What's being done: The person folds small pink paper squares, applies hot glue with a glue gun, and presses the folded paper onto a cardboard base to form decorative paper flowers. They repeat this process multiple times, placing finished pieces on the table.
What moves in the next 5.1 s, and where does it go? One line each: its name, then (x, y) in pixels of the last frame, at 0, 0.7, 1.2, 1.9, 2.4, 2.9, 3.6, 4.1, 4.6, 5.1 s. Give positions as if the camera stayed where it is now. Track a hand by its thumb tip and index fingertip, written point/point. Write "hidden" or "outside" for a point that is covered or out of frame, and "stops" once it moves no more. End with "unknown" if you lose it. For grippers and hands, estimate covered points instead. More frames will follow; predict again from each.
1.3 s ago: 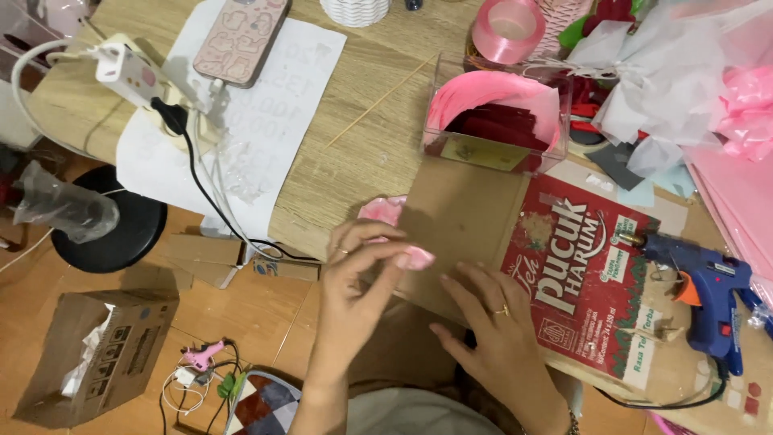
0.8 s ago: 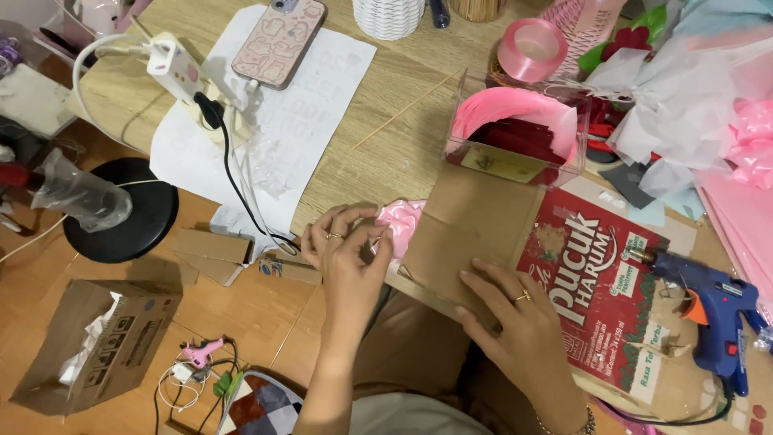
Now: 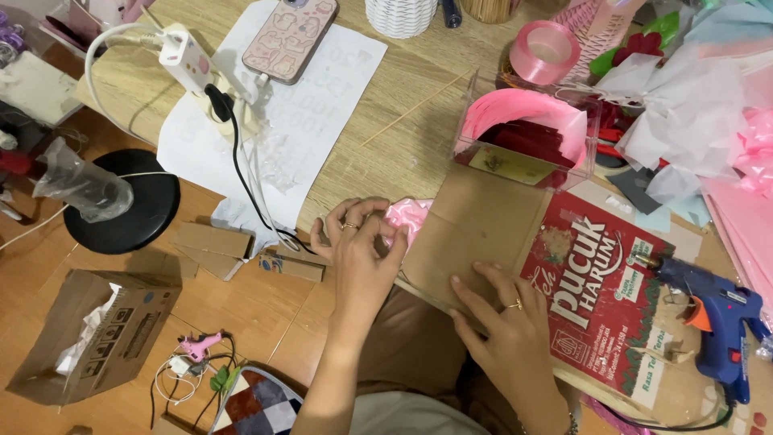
pale pink rectangular strip: hidden hidden hidden (593, 231) (579, 308) stops
blue hot glue gun: (715, 308) (715, 308) (715, 308) (715, 308) (715, 308) (715, 297) outside (641, 343) (641, 343) (662, 351)
left hand: (404, 230)/(392, 248) (510, 253)/(514, 256) (511, 253)/(507, 254) (511, 259)/(512, 257) (574, 302)/(568, 294) (573, 308)/(577, 295) (568, 306)/(573, 294) stops
right hand: (458, 307)/(455, 280) (590, 200)/(568, 186) (521, 109)/(524, 106) (614, 188)/(604, 184) (697, 314)/(688, 286) (718, 338)/(741, 336) (732, 406)/(719, 386) (622, 356)/(627, 347) (625, 360)/(623, 336) (648, 372)/(654, 362)

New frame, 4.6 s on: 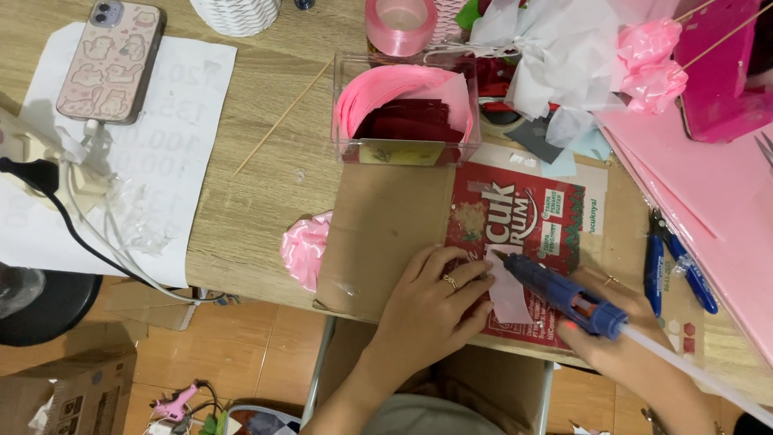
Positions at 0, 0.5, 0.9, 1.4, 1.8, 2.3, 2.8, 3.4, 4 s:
pale pink rectangular strip: (507, 288) (507, 288) (507, 288) (507, 288) (507, 288) (507, 288) (507, 288) (507, 288) (497, 302)
blue hot glue gun: (572, 301) (594, 301) (590, 331) (589, 372) (591, 370) (614, 378) (690, 325) (623, 219) (616, 220)
left hand: (489, 297)/(492, 280) (489, 295)/(490, 280) (471, 295)/(491, 277) (470, 294)/(488, 277) (470, 295)/(489, 277) (470, 294)/(490, 276) (470, 294)/(490, 279) (469, 296)/(490, 279) (484, 310)/(457, 291)
right hand: (563, 321)/(558, 296) (587, 324)/(591, 312) (583, 359)/(585, 337) (575, 391)/(581, 382) (592, 399)/(588, 377) (611, 407)/(614, 391) (668, 356)/(691, 316) (644, 244)/(644, 243) (513, 283)/(520, 289)

